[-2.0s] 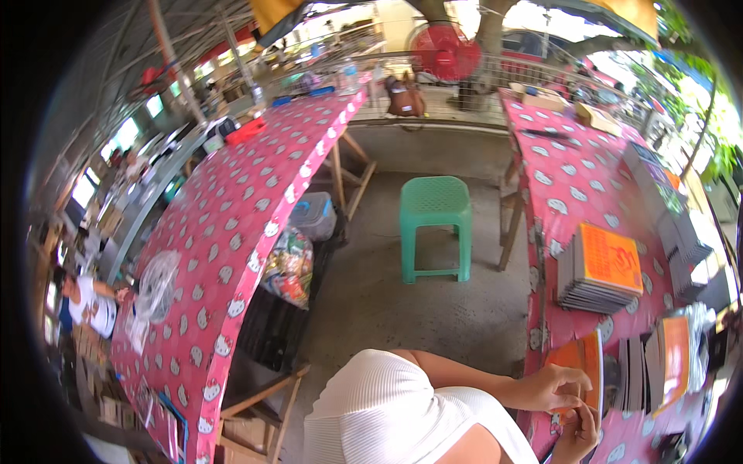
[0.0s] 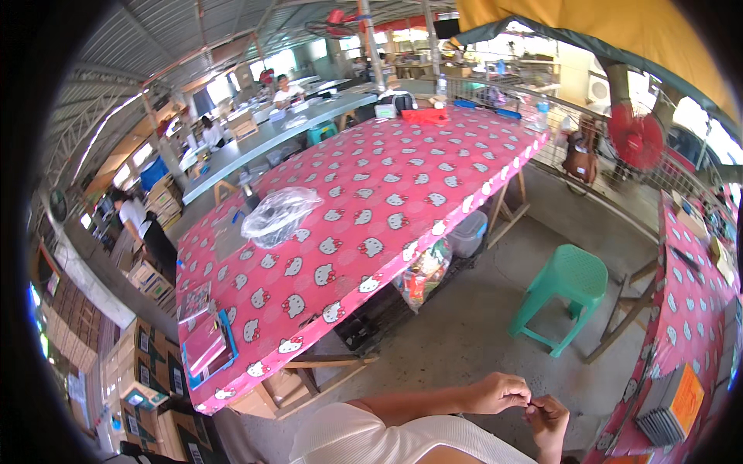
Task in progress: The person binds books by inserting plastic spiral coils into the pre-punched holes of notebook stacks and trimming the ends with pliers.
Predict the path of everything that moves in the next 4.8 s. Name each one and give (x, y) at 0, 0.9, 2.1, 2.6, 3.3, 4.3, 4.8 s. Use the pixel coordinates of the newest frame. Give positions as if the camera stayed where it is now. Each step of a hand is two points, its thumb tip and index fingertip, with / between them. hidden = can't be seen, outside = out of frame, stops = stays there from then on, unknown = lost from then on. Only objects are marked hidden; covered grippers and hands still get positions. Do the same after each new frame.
left hand: (524, 402)/(523, 398) outside outside outside outside outside outside
right hand: (528, 406)/(529, 405) outside unknown

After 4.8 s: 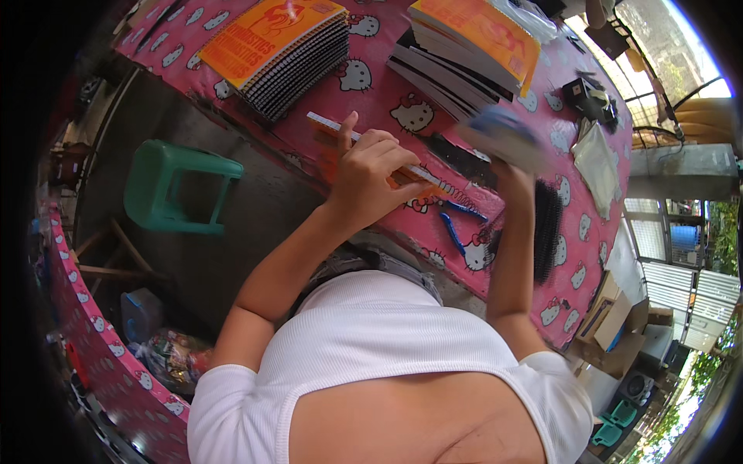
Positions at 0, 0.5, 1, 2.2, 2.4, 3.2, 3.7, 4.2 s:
orange gymnastics notebook: (374, 151) (382, 158) (382, 160) (384, 155) (380, 150) (184, 270) (191, 259) (186, 220)
blue slipper: (505, 139) (497, 155) (443, 131) (395, 105) (399, 119) stops
black spiral coil: (457, 194) (460, 189) (448, 172) (405, 142) (402, 138) hidden hidden (228, 175)
left hand: (424, 185)/(414, 167) (417, 170)/(405, 143) (392, 156)/(380, 133) (337, 121)/(335, 109) (334, 119)/(334, 106) (168, 248)/(151, 239) (184, 245)/(175, 248) (149, 171)/(129, 168)
right hand: (466, 156)/(466, 137) (459, 168)/(458, 140) (442, 151)/(439, 121) (419, 123)/(416, 94) (447, 115)/(459, 79) (168, 244)/(149, 233) (186, 231)/(169, 233) (222, 162)/(190, 149)

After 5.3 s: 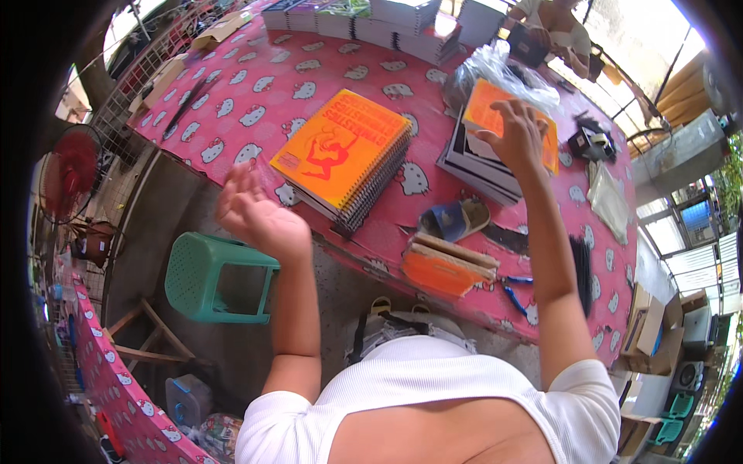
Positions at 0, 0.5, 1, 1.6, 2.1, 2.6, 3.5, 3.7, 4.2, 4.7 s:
orange gymnastics notebook: (511, 124) (477, 219) (480, 232) (470, 258) (473, 257) (464, 258) stops
left hand: (247, 191)/(242, 174) (445, 197)/(441, 186) (424, 230)/(412, 204) (424, 250)/(391, 214) (499, 267)/(512, 239) (502, 275)/(503, 266) (499, 272)/(498, 260) (490, 272)/(492, 263) (492, 271)/(493, 263) (498, 274)/(498, 259)
right hand: (478, 128)/(488, 110) (513, 240)/(519, 227) (495, 268)/(497, 260) (475, 293)/(495, 259) (584, 238)/(585, 236) (516, 279)/(521, 265) (516, 277)/(519, 264) (516, 278)/(520, 265) (513, 275)/(519, 263) (511, 274)/(511, 267)

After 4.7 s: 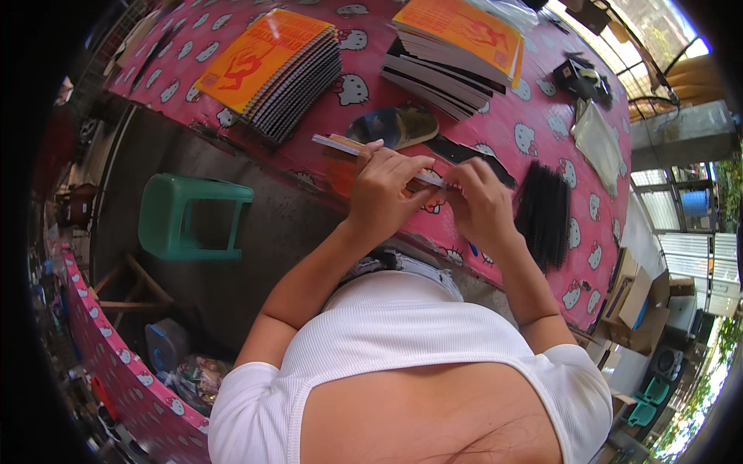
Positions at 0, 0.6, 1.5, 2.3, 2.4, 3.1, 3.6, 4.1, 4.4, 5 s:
orange gymnastics notebook: (377, 165) (386, 165) (408, 167) (409, 143) (408, 150) (346, 137) (363, 148) (258, 37) (263, 54) (263, 54)
orange gymnastics notebook: (459, 32) (459, 32) (459, 32) (459, 32) (459, 32) (459, 32) (459, 32) (459, 32) (459, 32) (478, 34)
blue slipper: (392, 128) (444, 116) (481, 118) (386, 104) (415, 96) (411, 133) stops
blue-handled pliers: (472, 245) (472, 245) (472, 245) (472, 245) (472, 245) (464, 220) (414, 235) (462, 208) stops
black spiral coil: (460, 190) (471, 191) (438, 160) (408, 133) (407, 141) (404, 160) (413, 171) (200, 22) (231, 36) (231, 36)
left hand: (432, 188)/(429, 168) (423, 183)/(411, 166) (387, 159)/(372, 140) (346, 128)/(334, 108) (345, 133)/(339, 111) (389, 201)/(389, 186) (381, 200)/(383, 190) (179, 55)/(171, 71) (202, 64)/(198, 66) (339, 49)/(329, 28)
right hand: (449, 189)/(449, 179) (438, 147)/(435, 122) (435, 143)/(432, 115) (402, 126)/(388, 102) (396, 126)/(391, 104) (454, 230)/(465, 208) (425, 232)/(416, 219) (461, 187)/(478, 169) (522, 68)/(536, 72) (525, 56)/(530, 58)

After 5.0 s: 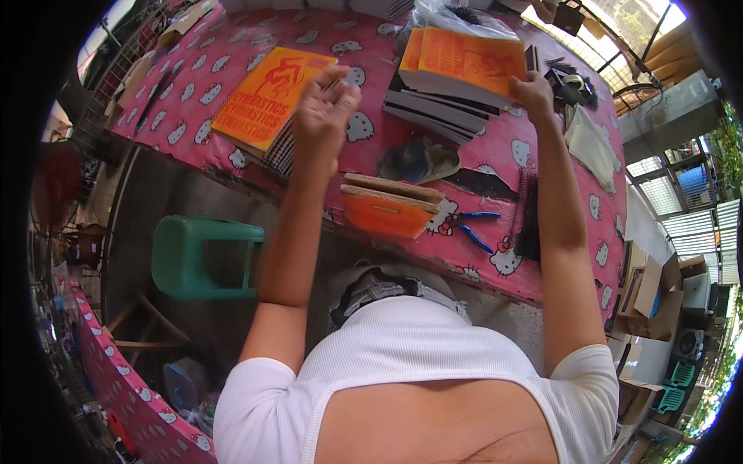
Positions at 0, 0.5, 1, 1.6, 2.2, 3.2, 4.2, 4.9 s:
orange gymnastics notebook: (470, 63) (477, 64) (432, 140) (388, 191) (403, 186) (396, 197) stops
blue slipper: (419, 162) (419, 162) (419, 162) (419, 162) (419, 162) (419, 162) (419, 162) (460, 175)
black spiral coil: hidden hidden hidden hidden (525, 200) (480, 218) (472, 204) (473, 197)
left hand: (352, 91)/(340, 71) (384, 136)/(381, 125) (373, 136)/(357, 113) (371, 206)/(328, 158) (452, 207)/(457, 169) (445, 221)/(448, 214) (450, 208)/(441, 198) (437, 199)/(427, 188)
right hand: (513, 76)/(518, 77) (514, 77)/(527, 75) (508, 150)/(516, 143) (439, 228)/(459, 193) (530, 174)/(531, 169) (468, 221)/(461, 210) (463, 204)/(465, 195) (479, 188)/(470, 164)

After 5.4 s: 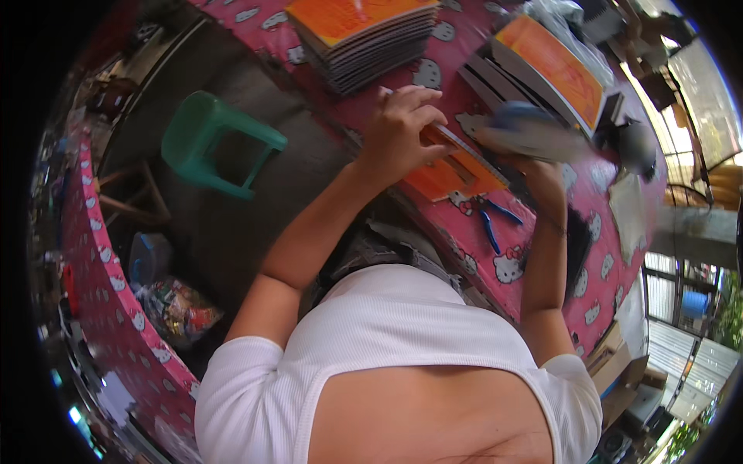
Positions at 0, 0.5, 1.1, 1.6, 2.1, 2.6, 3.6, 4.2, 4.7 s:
orange gymnastics notebook: (450, 157) (450, 151) (451, 148) (464, 139) (452, 145) (293, 146) (256, 232) (263, 233) (268, 235)
blue slipper: (532, 133) (516, 119) (451, 103) (494, 116) hidden hidden hidden hidden hidden
black spiral coil: (490, 171) (473, 152) (457, 137) (489, 137) hidden hidden (217, 223) (226, 231) (232, 234)
left hand: (450, 149)/(442, 122) (429, 128)/(419, 97) (401, 108)/(401, 91) (461, 98)/(457, 80) (445, 85)/(444, 71) (256, 104)/(246, 85) (204, 210)/(202, 209) (209, 209)/(209, 208) (212, 207)/(212, 204)
right hand: (502, 156)/(502, 128) (481, 136)/(474, 112) (472, 127)/(480, 97) (557, 184)/(562, 172) (464, 109)/(473, 95) (299, 98)/(293, 69) (224, 193)/(222, 186) (240, 201)/(233, 177) (230, 195)/(233, 183)

